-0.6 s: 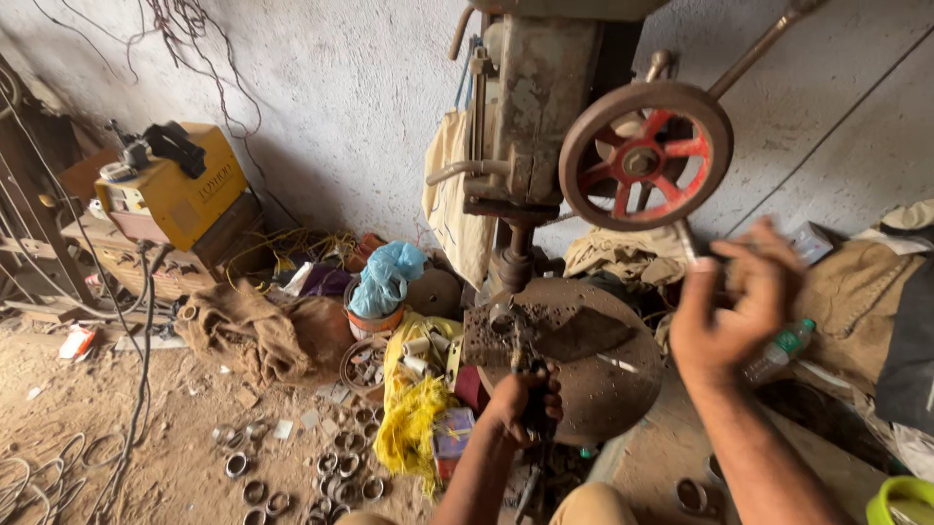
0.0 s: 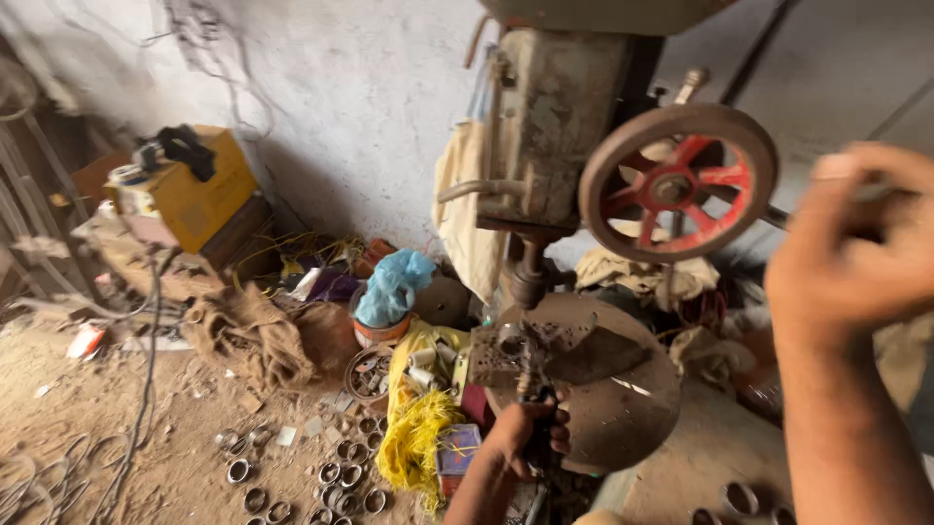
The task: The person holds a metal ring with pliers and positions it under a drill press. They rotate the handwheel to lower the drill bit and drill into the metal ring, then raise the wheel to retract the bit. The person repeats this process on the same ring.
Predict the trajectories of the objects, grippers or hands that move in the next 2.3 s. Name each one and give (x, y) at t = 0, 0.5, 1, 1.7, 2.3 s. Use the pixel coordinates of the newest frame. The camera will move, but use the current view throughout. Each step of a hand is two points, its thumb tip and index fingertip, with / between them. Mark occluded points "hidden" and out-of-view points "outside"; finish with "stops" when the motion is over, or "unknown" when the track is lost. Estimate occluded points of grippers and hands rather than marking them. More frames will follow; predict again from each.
metal pliers with dark handles: (534, 397) (526, 448) outside outside outside
metal ring: (512, 341) (515, 373) (491, 438) (507, 449) (537, 417)
drill press feed lever with black knob: (846, 233) (786, 259) (787, 224) stops
left hand: (550, 402)/(557, 399) (543, 470)/(544, 478) outside outside outside
right hand: (854, 181)/(864, 159) (756, 256)/(791, 251) (529, 483)/(538, 435) (518, 470)/(531, 440) (565, 433)/(566, 414)

